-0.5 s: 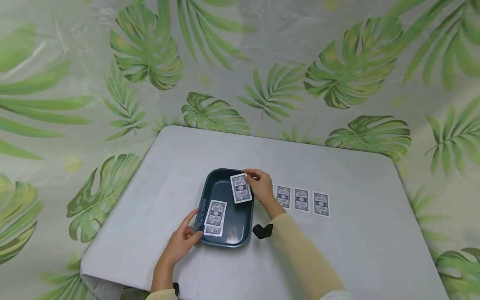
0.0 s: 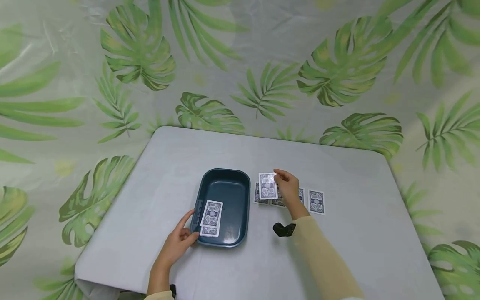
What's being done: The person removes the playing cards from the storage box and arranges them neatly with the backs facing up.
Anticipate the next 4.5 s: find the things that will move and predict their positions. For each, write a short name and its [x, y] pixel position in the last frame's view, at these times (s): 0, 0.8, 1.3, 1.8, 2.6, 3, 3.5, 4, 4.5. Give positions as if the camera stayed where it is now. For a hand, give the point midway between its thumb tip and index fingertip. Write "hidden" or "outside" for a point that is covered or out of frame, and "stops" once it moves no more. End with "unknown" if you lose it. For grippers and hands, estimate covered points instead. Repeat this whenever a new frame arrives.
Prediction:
blue-backed playing card: [268, 186] [313, 195] [333, 204] stops
right hand: [277, 173] [324, 183] [343, 194] [345, 193] [343, 196] [329, 180] [281, 166] [243, 170] [223, 184]

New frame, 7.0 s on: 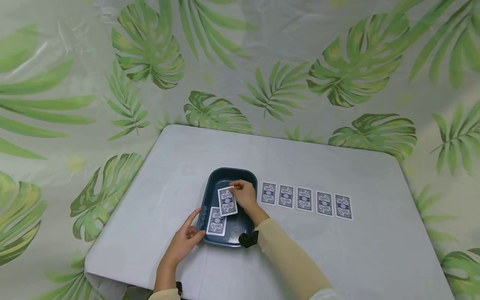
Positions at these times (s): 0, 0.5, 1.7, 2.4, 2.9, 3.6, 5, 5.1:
blue-backed playing card: [227, 201] [247, 190] [307, 194] [351, 204] [367, 210] stops
right hand: [234, 186] [251, 174] [315, 180] [362, 192] [376, 200] [374, 202] [285, 163] [275, 164]

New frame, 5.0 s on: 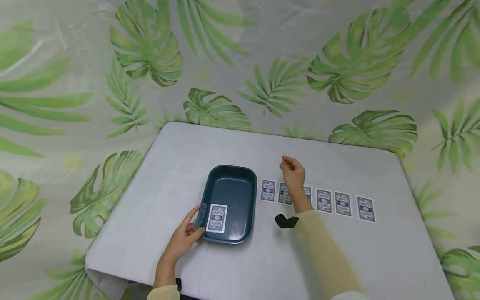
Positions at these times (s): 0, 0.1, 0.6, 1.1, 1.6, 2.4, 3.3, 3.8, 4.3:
blue-backed playing card: [217, 217] [217, 217] [217, 217] [217, 217] [216, 217] [217, 212] [222, 203] [250, 204] [266, 212]
right hand: [284, 161] [275, 161] [236, 175] [224, 194] [224, 209] [227, 200] [232, 190] [258, 190] [274, 198]

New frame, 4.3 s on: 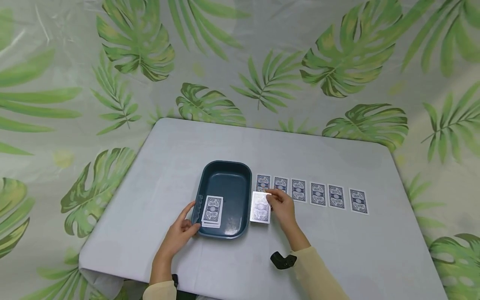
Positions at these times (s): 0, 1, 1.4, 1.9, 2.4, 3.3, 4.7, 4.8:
blue-backed playing card: [261, 208] [259, 216] stops
right hand: [269, 193] [267, 205] [267, 206] [265, 196] [239, 182] [221, 198] [224, 193] [225, 192]

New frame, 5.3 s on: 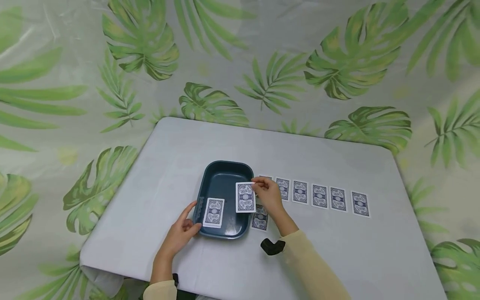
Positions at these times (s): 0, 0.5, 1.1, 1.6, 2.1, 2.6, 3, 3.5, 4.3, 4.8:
blue-backed playing card: [245, 197] [265, 198] [281, 214] [281, 217] stops
right hand: [255, 183] [275, 184] [291, 200] [290, 205] [290, 206] [286, 198] [266, 180] [229, 179] [219, 199] [219, 205]

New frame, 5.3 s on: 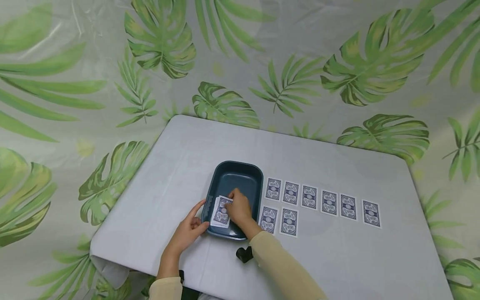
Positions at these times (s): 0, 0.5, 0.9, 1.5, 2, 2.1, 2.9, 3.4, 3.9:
blue-backed playing card: [223, 210] [224, 206] [230, 204] [244, 204] [266, 206] [271, 208] [310, 226] stops
right hand: [231, 200] [232, 194] [235, 190] [249, 187] [274, 190] [279, 192] [321, 212] stops

